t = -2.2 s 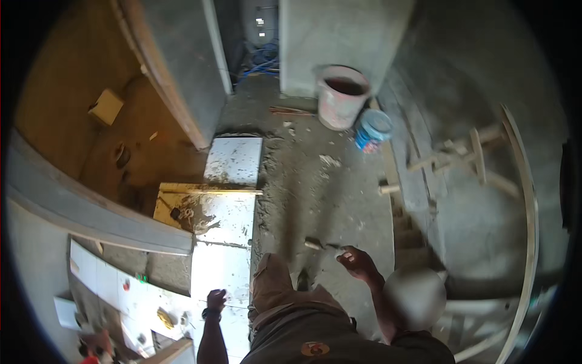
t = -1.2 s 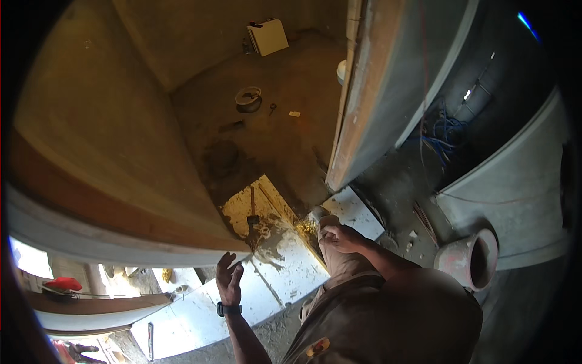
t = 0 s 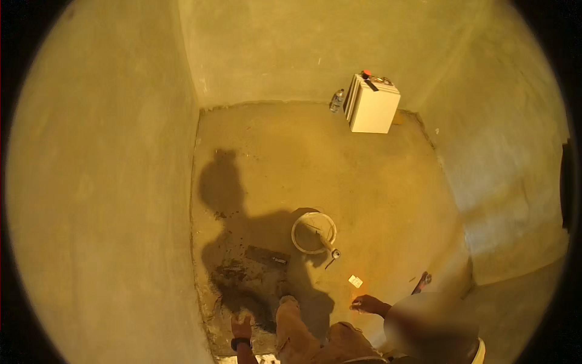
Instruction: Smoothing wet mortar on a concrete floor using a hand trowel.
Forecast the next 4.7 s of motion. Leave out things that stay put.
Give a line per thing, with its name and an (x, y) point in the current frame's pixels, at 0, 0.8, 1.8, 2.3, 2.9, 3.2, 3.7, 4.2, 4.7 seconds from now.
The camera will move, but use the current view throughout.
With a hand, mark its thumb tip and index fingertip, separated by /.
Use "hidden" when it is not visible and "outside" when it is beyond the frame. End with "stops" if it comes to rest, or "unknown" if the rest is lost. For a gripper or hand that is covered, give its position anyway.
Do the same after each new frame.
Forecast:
white mortar bucket with a small tool inside: (314, 233) (303, 230) (284, 167) stops
flat rectangular hand trowel: (268, 258) (268, 258) (268, 258) (268, 258) (268, 258) (268, 258) (260, 242) (209, 279) (206, 293)
left hand: (239, 325)/(227, 321) (303, 357)/(299, 358) (324, 318)/(320, 323) (375, 285)/(370, 286) (376, 311)/(365, 307) (339, 302)/(328, 298) (292, 322)/(278, 321) (301, 323)/(286, 321) (302, 324)/(287, 326)
right hand: (340, 302)/(343, 299) (322, 215)/(325, 220) (297, 171)/(292, 159) (365, 240)/(366, 232) (394, 257)/(390, 253) (283, 245)/(285, 240) (265, 237)/(268, 235) (218, 276)/(218, 269) (214, 292)/(208, 289)

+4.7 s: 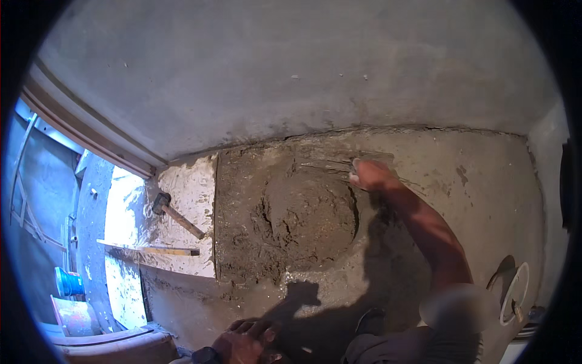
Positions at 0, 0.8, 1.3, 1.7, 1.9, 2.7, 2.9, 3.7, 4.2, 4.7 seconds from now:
flat rectangular hand trowel: (347, 167) (341, 163) (340, 167) (344, 171) (343, 168) (324, 158) (334, 161) (375, 187) (323, 175) (298, 161)
left hand: (277, 358)/(278, 326) (259, 361)/(253, 330) (261, 362)/(254, 332) outside/(236, 334) outside/(215, 342) (233, 361)/(220, 331) (233, 359)/(220, 327) (266, 304)/(256, 266) (269, 316)/(266, 279) (269, 298)/(266, 264)
right hand: (355, 180)/(360, 169) (347, 168)/(356, 158) (347, 173)/(355, 164) (353, 176)/(359, 170) (351, 175)/(358, 168) (328, 160)/(330, 157) (338, 165)/(344, 161) (374, 187)/(385, 180) (341, 185)/(345, 171) (308, 165)/(307, 152)

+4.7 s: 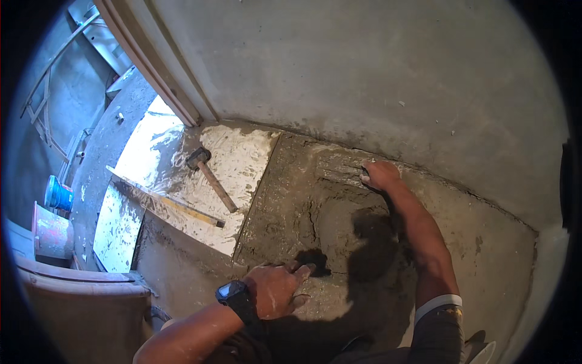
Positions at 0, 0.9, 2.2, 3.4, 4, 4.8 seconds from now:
flat rectangular hand trowel: (359, 173) (393, 187) (404, 209) (422, 229) (416, 225) (387, 201)
left hand: (304, 299)/(311, 264) (288, 326)/(289, 292) (299, 322)/(306, 288) (301, 353)/(312, 319) (294, 344)/(299, 312) (306, 339)/(311, 309)
right hand: (364, 179)/(368, 168) (389, 185)/(399, 183) (403, 212)/(413, 209) (426, 240)/(434, 234) (412, 229)/(417, 226) (384, 206)/(385, 209)

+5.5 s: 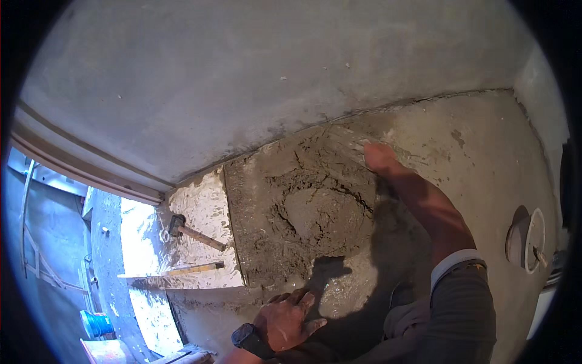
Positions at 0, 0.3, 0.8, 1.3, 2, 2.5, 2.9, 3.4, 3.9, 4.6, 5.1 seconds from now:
flat rectangular hand trowel: (362, 152) (384, 171) (326, 162) (300, 179) (303, 155) (368, 174) (412, 205) (372, 218) (382, 200) (353, 224) (390, 191)
left hand: (323, 321)/(313, 294) (324, 323)/(317, 292) (320, 331)/(309, 305) (309, 315)/(295, 293) (322, 320)/(311, 289) (319, 333)/(305, 303) (315, 340)/(303, 310) (311, 296)/(298, 270) (319, 306)/(307, 277) (286, 288)/(273, 262) (270, 308)/(256, 285)
right hand: (369, 149)/(372, 152) (390, 168)/(396, 161) (329, 158)/(339, 159) (294, 178)/(304, 174) (303, 157)/(305, 156) (372, 177)/(376, 169) (405, 196)/(404, 196) (379, 217)/(384, 224) (383, 196)/(391, 204) (358, 220)/(367, 225) (395, 187)/(401, 198)

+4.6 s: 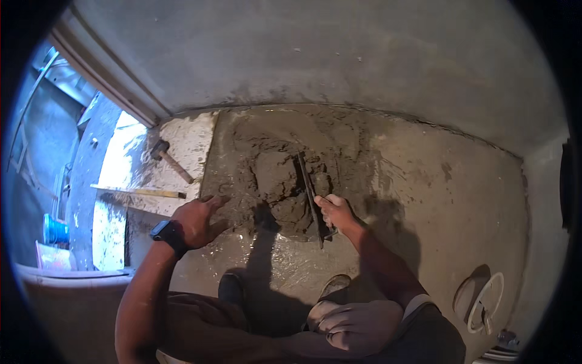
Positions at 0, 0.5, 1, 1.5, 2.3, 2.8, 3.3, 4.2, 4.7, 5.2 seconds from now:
flat rectangular hand trowel: (312, 199) (357, 182) (350, 185) (319, 170) (305, 181) (342, 189) (342, 182) (295, 194) (285, 209) (260, 219)
left hand: (225, 226)/(224, 199) (206, 244)/(203, 219) (201, 239)/(200, 214) (192, 254)/(186, 229) (188, 250)/(181, 225) (184, 247)/(178, 222) (194, 254)/(190, 227) (185, 265)/(178, 238) (211, 261)/(206, 225) (172, 242)/(163, 213)
right hand: (318, 197)/(325, 207) (363, 180)/(366, 193) (358, 185)/(357, 196) (319, 165)/(324, 175) (308, 176)/(316, 188) (347, 180)/(349, 191) (351, 184)/(350, 193) (295, 191)/(306, 190) (287, 217)/(298, 209) (258, 220)/(266, 211)

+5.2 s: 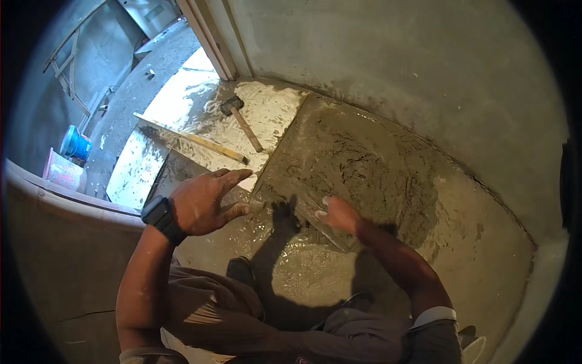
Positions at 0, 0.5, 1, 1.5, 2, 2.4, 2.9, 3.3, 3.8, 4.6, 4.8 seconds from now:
flat rectangular hand trowel: (318, 213) (350, 196) (311, 202) (343, 211) (393, 226) (330, 156) (404, 200) (393, 217) (427, 227) (372, 180) (352, 168)
left hand: (244, 210)/(241, 174) (224, 225)/(226, 185) (228, 203)/(233, 168) (256, 199)/(261, 174) (228, 207)/(232, 177) (243, 203)/(247, 177) (245, 200)/(249, 175) (237, 205)/(241, 180) (234, 209)/(238, 182) (228, 205)/(228, 181) (224, 208)/(224, 184)
right hand: (317, 213)/(326, 207) (346, 195)/(356, 196) (316, 210)/(323, 215) (343, 218)/(350, 225) (393, 224)/(394, 236) (332, 156)/(333, 166) (410, 200)/(404, 210) (399, 222)/(392, 226) (429, 228)/(427, 237) (376, 177)/(383, 179) (354, 169)/(361, 167)

